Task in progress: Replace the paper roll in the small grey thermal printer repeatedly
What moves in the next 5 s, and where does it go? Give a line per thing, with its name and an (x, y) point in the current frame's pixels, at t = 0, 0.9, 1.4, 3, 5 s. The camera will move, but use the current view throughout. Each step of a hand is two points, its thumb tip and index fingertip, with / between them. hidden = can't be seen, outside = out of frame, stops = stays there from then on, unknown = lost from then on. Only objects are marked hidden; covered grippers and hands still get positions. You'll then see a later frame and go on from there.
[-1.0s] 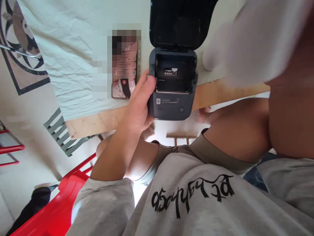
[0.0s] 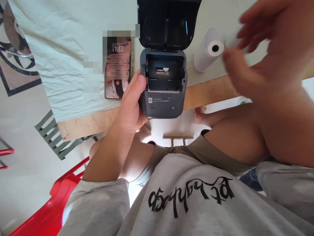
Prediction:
small grey thermal printer: (163, 73) (163, 74) (163, 72) (166, 81) (163, 82)
white paper roll with narrow core: (208, 54) (203, 61) (199, 49) (169, 103) (165, 101)
left hand: (136, 69)/(158, 68) (141, 74)/(157, 71) (146, 70)/(154, 68) (165, 100)/(155, 73) (135, 59)/(159, 74)

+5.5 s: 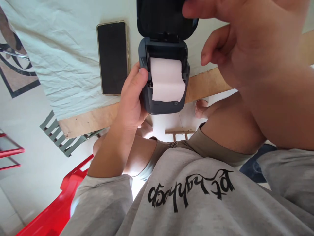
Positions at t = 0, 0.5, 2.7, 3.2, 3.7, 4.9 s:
white paper roll with wide black core: (244, 22) (244, 22) hidden (243, 11) hidden (165, 88)
white paper roll with narrow core: (167, 75) (168, 81) (200, 42) stops
left hand: (144, 62)/(159, 64) (152, 63)/(163, 67) (138, 56)/(151, 66) (140, 57)/(155, 61) (139, 59)/(152, 59) (161, 91)/(151, 66)
right hand: (187, 30)/(166, 25) (173, 80)/(173, 67) unknown

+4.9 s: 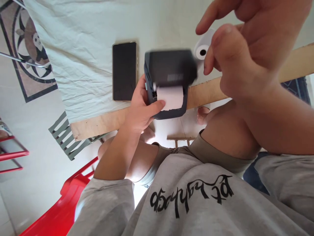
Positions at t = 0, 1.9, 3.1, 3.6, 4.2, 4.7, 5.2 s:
white paper roll with wide black core: (170, 96) (172, 84) (249, 19) (259, 21) stops
white paper roll with narrow core: (202, 51) (202, 51) (202, 51) (202, 51) (198, 52) (201, 57) (214, 49)
left hand: (167, 99)/(158, 78) (149, 77)/(157, 74) (140, 74)/(158, 76) (145, 74)/(158, 75) stops

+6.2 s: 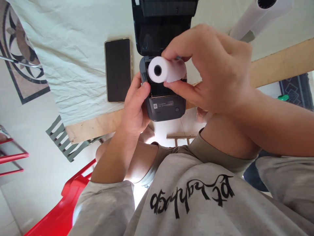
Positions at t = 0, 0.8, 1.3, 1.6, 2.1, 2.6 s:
small grey thermal printer: (163, 77) (163, 75) (166, 79) (166, 86) (165, 87) (164, 85)
white paper roll with narrow core: (167, 69) (162, 92) (168, 93) (170, 108) (169, 110) (170, 105)
left hand: (149, 73)/(155, 70) (159, 87)/(156, 77) (166, 107)/(155, 75) (161, 104)/(155, 76) (153, 92)/(155, 75) (131, 68)/(155, 69)
right hand: (168, 69)/(157, 60) (162, 105)/(169, 106) (206, 35)/(186, 66) (173, 90)/(164, 60) (169, 99)/(154, 62) (171, 89)/(156, 59)

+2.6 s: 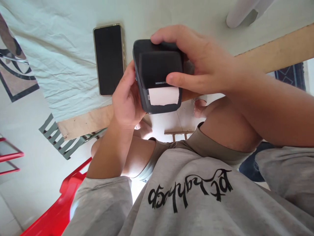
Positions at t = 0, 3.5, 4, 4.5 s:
small grey thermal printer: (158, 75) (158, 67) stops
white paper roll with wide black core: (243, 12) hidden hidden (164, 47)
white paper roll with narrow core: (164, 96) (199, 39) stops
left hand: (121, 54)/(149, 58) (143, 63)/(150, 56) (143, 64)/(150, 56) (142, 59)/(149, 54)

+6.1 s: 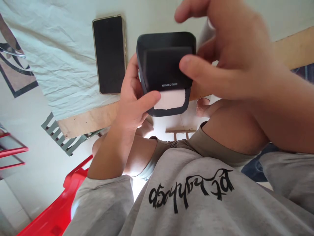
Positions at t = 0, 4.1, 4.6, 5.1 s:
white paper roll with wide black core: (170, 98) (269, 4) stops
white paper roll with narrow core: (208, 31) (208, 31) (197, 42) (181, 58)
left hand: (163, 84)/(154, 61) (150, 71)/(162, 67) (154, 75)/(163, 71) (154, 70)/(162, 67)
right hand: (182, 58)/(169, 25) (227, 36)/outside unknown

